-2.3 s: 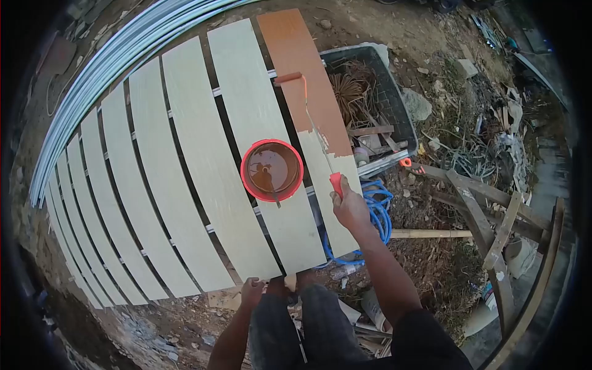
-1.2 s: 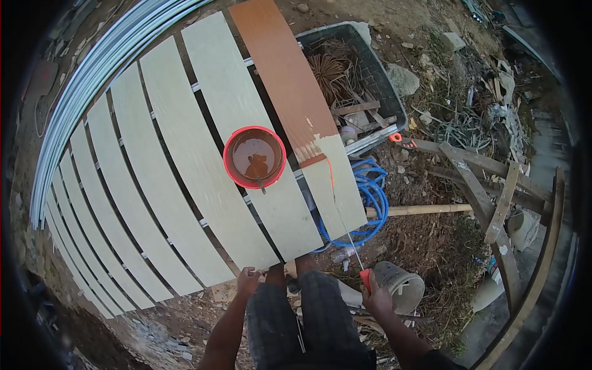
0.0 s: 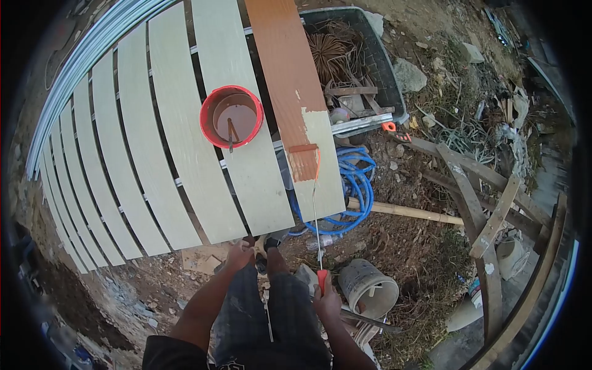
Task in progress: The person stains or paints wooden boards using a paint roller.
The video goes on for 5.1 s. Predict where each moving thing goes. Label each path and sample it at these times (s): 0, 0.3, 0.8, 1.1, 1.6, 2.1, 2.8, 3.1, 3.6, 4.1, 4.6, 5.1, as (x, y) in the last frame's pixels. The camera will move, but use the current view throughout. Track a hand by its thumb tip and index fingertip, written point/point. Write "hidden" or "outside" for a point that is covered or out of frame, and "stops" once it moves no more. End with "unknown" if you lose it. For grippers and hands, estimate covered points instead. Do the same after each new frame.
long-handled paint roller with red grip: (315, 215) (313, 142) (339, 228) (329, 157) (340, 202) (349, 235) (348, 237) (345, 231) (334, 212) (332, 201) (326, 238) (333, 207)
left hand: (254, 248)/(246, 244) (254, 251)/(246, 246) (255, 257)/(247, 253) (261, 257)/(253, 252) (254, 253)/(246, 249) (266, 250)/(258, 246) (260, 253)/(250, 248) (272, 253)/(264, 248) (264, 251)/(255, 247) (271, 255)/(262, 251) (255, 253)/(248, 249) (228, 249)/(222, 245)
right hand: (317, 288)/(331, 272) (318, 214)/(332, 196) (344, 297)/(358, 281) (333, 225)/(347, 208) (344, 274)/(358, 257) (352, 298)/(365, 281) (353, 303)/(364, 287) (349, 297)/(361, 281) (340, 283)/(352, 267) (344, 272)/(354, 254) (332, 307)/(343, 291) (336, 295)/(334, 292)

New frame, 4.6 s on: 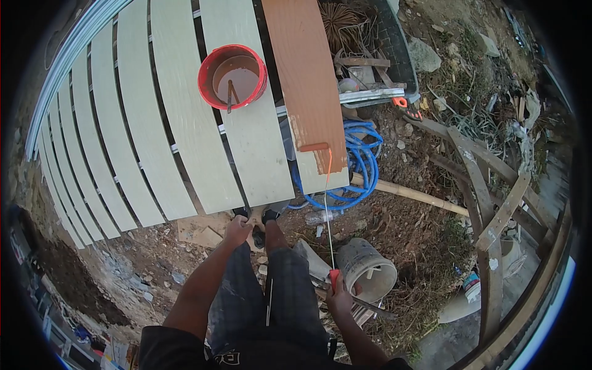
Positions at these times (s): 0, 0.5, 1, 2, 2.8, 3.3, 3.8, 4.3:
long-handled paint roller with red grip: (327, 213) (338, 178) (295, 138) (149, 128) (143, 184) (133, 197) (132, 199) (131, 207)
paint-coated stirring stick: (229, 96) (229, 96) (229, 96) (229, 96) (228, 69) (231, 76) hidden hidden
left hand: (252, 225)/(245, 221) (223, 220)/(217, 215) (233, 134)/(239, 137) (160, 180)/(173, 184) (163, 206)/(173, 212) (149, 215)/(160, 217) (144, 210)/(156, 212) (144, 215)/(154, 218)
right hand: (329, 287)/(342, 271) (336, 275)/(333, 272) (331, 259)/(347, 236) (227, 127)/(240, 102) (237, 84)/(242, 81) (225, 81)/(231, 78) (201, 84)/(205, 80) (233, 72)/(238, 71)

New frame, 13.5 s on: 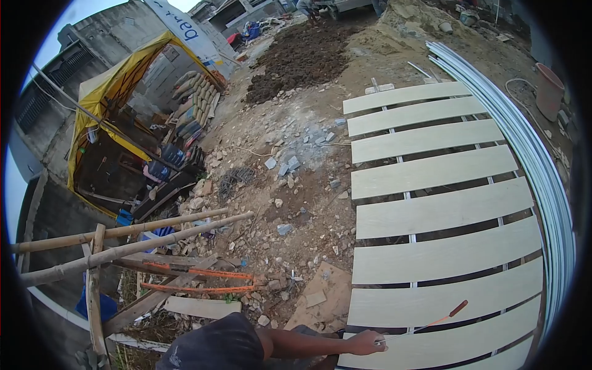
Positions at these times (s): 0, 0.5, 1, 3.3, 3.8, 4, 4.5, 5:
long-handled paint roller with red grip: (407, 334) (402, 354) (408, 359) hidden hidden hidden (398, 352) (401, 355)
left hand: (386, 348)/(378, 347) (384, 369)/(378, 365) outside unknown

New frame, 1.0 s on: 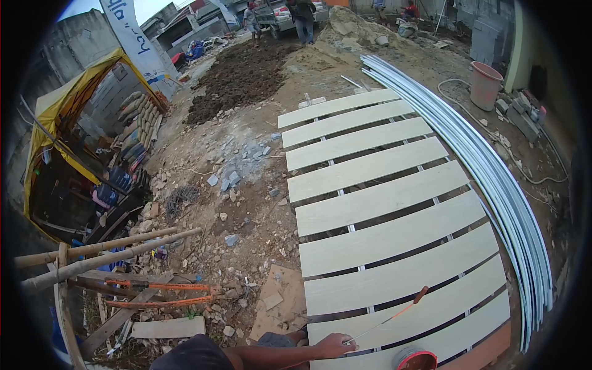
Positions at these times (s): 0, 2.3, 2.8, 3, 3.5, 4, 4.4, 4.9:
long-handled paint roller with red grip: (375, 327) hidden hidden hidden (362, 323) (366, 325) (363, 323) (361, 322)

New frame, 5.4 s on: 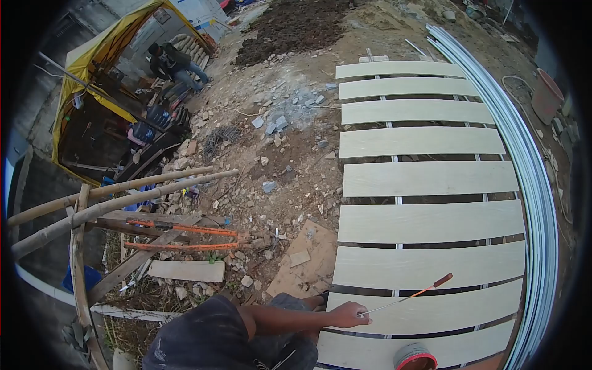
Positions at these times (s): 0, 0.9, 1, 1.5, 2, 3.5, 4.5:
long-handled paint roller with red grip: (388, 304) (393, 302) (394, 305) (404, 309) (411, 322) outside outside
paint-coated stirring stick: hidden hidden outside (408, 369) outside (403, 361) (403, 361)
left hand: (370, 322)/(363, 320) (377, 320)/(370, 318) (378, 320)/(371, 319) (377, 319)/(372, 319) (384, 322)/(379, 323) (364, 361)/(359, 359) (355, 347)/(354, 343)
right hand: (430, 347)/(431, 349) (423, 360)/(424, 363) outside outside outside outside outside

